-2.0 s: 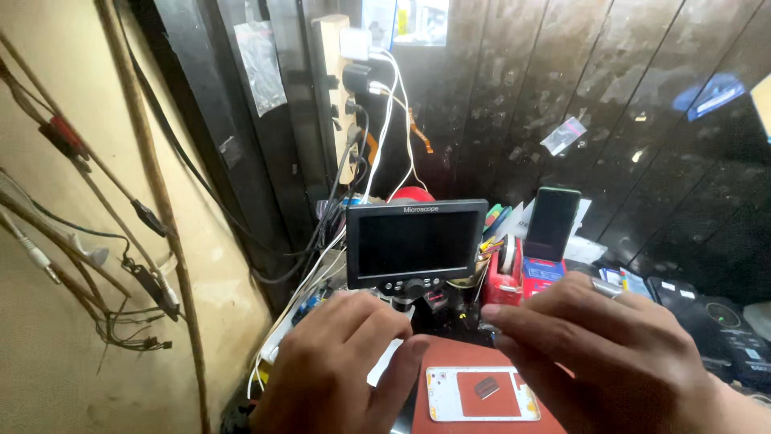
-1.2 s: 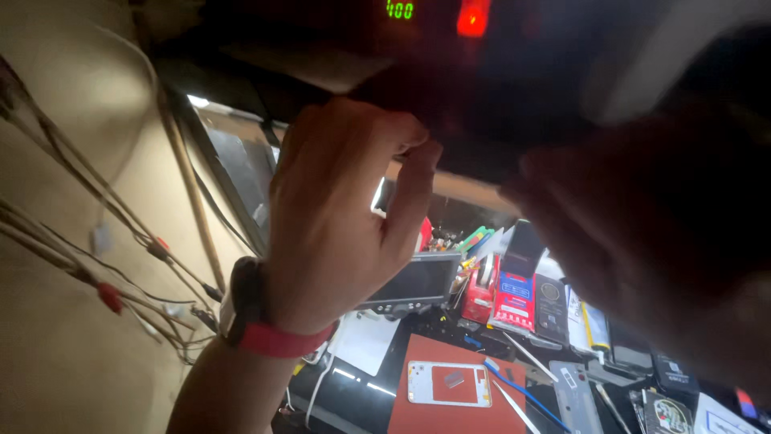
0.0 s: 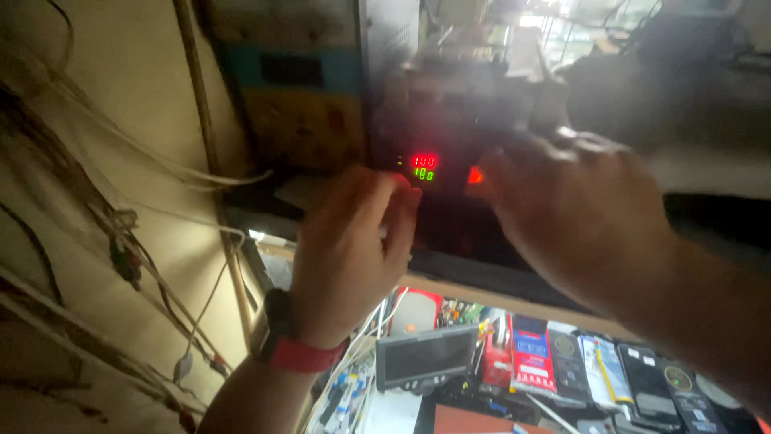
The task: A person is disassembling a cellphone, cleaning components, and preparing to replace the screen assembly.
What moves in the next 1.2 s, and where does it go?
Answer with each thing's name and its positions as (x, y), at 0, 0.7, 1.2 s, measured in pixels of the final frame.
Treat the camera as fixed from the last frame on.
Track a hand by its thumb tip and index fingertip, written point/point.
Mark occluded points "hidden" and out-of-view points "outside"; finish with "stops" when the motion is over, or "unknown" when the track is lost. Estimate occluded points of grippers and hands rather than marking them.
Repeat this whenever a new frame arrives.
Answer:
left hand: (412, 194)/(398, 206) (422, 197)/(412, 197) (425, 193)/(416, 198)
right hand: (497, 173)/(503, 185) (531, 88)/(505, 99) (533, 88)/(531, 104)

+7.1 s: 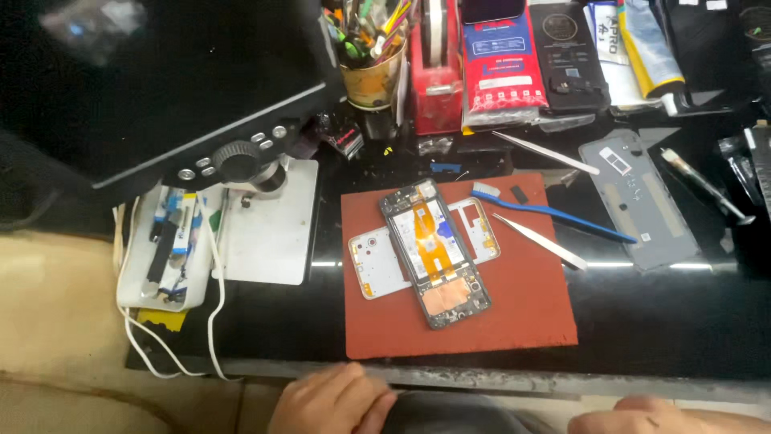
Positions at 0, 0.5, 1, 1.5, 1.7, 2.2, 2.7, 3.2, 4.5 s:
opened black phone with orange flex cable: (434, 253) (434, 253) (434, 253) (434, 253) (434, 253) (434, 253) (434, 253) (434, 253) (422, 235)
left hand: (387, 391)/(373, 395) (411, 318)/(397, 317) (410, 316)/(393, 330) (398, 316)/(383, 328) (398, 318)/(386, 326) (428, 336)/(403, 298) (442, 344)/(411, 298) (434, 339)/(405, 291) (446, 324)/(431, 325)
right hand: outside (539, 218)/(535, 215) (401, 166)/(399, 160) (351, 146)/(349, 146) (343, 148)/(324, 137) (345, 146)/(347, 146) (351, 131)/(350, 136) (368, 128)/(355, 130) (480, 272)/(434, 189)

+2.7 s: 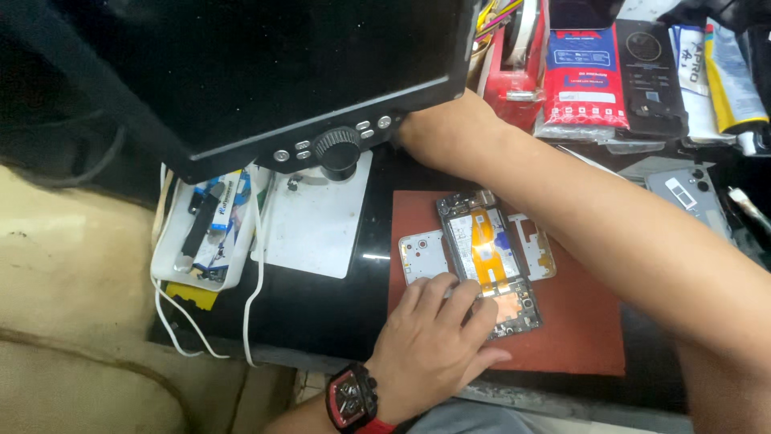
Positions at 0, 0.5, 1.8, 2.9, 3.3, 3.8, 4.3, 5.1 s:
opened black phone with orange flex cable: (487, 262) (487, 262) (482, 240) (510, 263) (515, 218) (525, 188) stops
white phone midframe: (477, 254) (477, 254) (482, 255) (537, 276) (549, 281) stops
thin dark razor blade: hidden hidden hidden (580, 209) (643, 211) (639, 195) (605, 188) (587, 193)
left hand: (508, 358)/(485, 307) (502, 352)/(480, 300) (519, 339)/(497, 336) (564, 338)/(535, 329) (533, 228)/(541, 227) (530, 207)/(561, 185) (525, 211)/(558, 180) (518, 224)/(558, 180)
right hand: (419, 121)/(415, 127) (440, 121)/(426, 121) (547, 287)/(514, 196) (595, 314)/(566, 215) (627, 269)/(618, 228) (642, 211)/(649, 186) (630, 188)/(617, 184) (625, 214)/(601, 189)

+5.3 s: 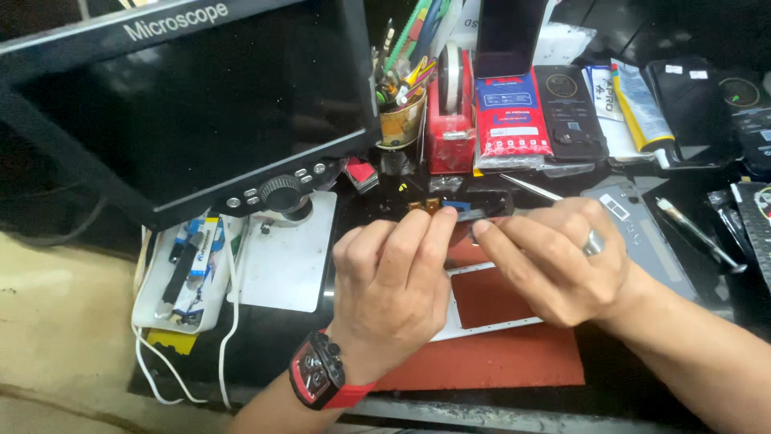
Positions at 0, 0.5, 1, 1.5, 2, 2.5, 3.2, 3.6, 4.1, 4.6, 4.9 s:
opened black phone with orange flex cable: (461, 222) (469, 223) (477, 239) (462, 215) (479, 192) (473, 199) (474, 193) (481, 199) stops
thin dark razor blade: (475, 235) (492, 226) (509, 218) (525, 209) (528, 192) (516, 206) (508, 195) (498, 208) (506, 196) (504, 192) (499, 195)
left hand: (428, 252)/(450, 212) (432, 251)/(456, 214) (459, 260)/(468, 231) (502, 233)/(480, 210) (500, 201)/(465, 183) (490, 205)/(459, 183) (490, 197)/(476, 177) (508, 199)/(474, 178) (509, 199)/(476, 180) (506, 205)/(474, 182) (508, 206)/(473, 185)
right hand: (487, 247)/(482, 224) (505, 259)/(488, 233) (495, 283)/(480, 258) (535, 221)/(532, 214) (543, 192)/(548, 193) (534, 212)/(534, 208) (529, 200)/(518, 195) (517, 225)/(506, 206) (532, 210)/(517, 197) (524, 201)/(516, 193) (518, 204)/(505, 190)

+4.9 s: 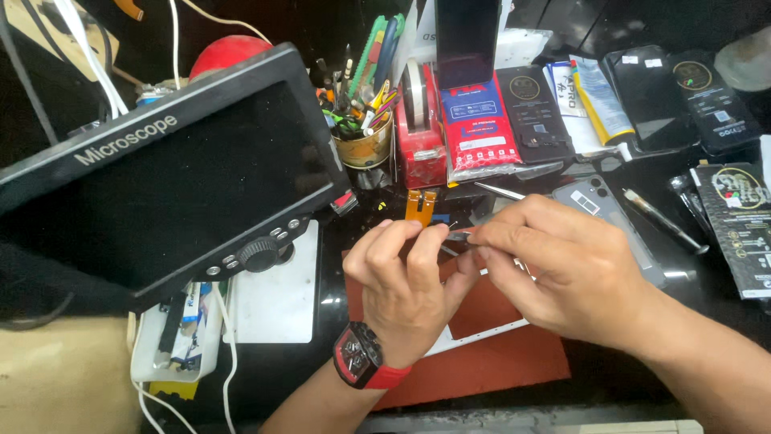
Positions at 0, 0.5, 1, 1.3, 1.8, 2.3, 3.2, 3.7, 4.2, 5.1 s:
opened black phone with orange flex cable: (446, 239) (443, 237) (436, 229) (434, 228) (397, 264) (378, 291) (398, 292) (387, 299) (346, 338) (286, 387)
thin dark razor blade: (463, 237) (461, 235) (460, 232) (462, 229) (418, 211) (390, 200) (685, 180) hidden hidden hidden
left hand: (474, 245)/(438, 229) (466, 242)/(436, 226) (458, 237)/(430, 230) (462, 231)/(437, 237) (433, 277)/(360, 265) (417, 312)/(335, 312) (427, 319)/(346, 332) (419, 320)/(339, 332) (385, 357)/(321, 354) (298, 372)/(274, 402)
right hand: (482, 245)/(468, 234) (479, 239)/(469, 232) (476, 252)/(473, 237) (478, 233)/(474, 230) (483, 252)/(473, 243) (403, 215)/(397, 204) (681, 196)/(678, 191) (547, 253)/(544, 244) (317, 316)/(304, 304) (148, 366)/(156, 350)

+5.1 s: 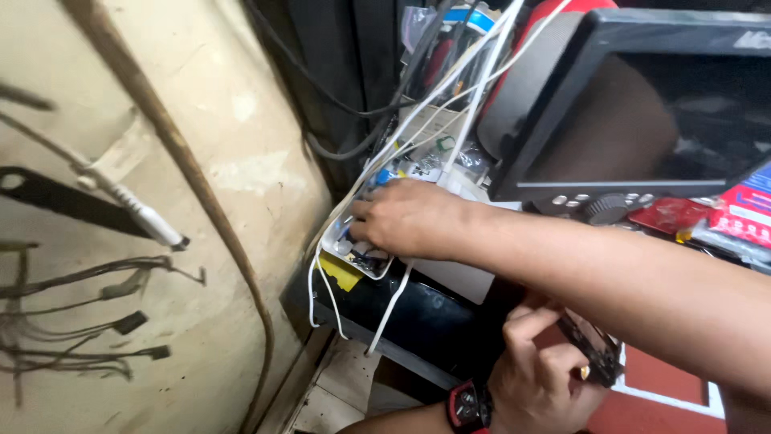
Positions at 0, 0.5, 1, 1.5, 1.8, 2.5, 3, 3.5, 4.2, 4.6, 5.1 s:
opened black phone with orange flex cable: (590, 344) (620, 355) (626, 359) (630, 362) (628, 363) (621, 357) (614, 350) outside outside stops
blue and white plastic strip: hidden hidden hidden (408, 183) (370, 191) (364, 216) (380, 260) outside outside outside hidden
left hand: (604, 337)/(579, 351) (640, 370)/(612, 359) (644, 370)/(608, 360) (649, 373)/(615, 365) (640, 373)/(618, 371) (642, 364)/(612, 366) (623, 372)/(603, 356) (769, 340)/outside outside outside outside
right hand: (363, 244)/(370, 234) (405, 231)/(399, 237) (392, 240)/(350, 227) (405, 205)/(377, 182) (366, 200)/(338, 184) (402, 217)/(381, 203) (383, 311)/(399, 260) outside outside outside outside

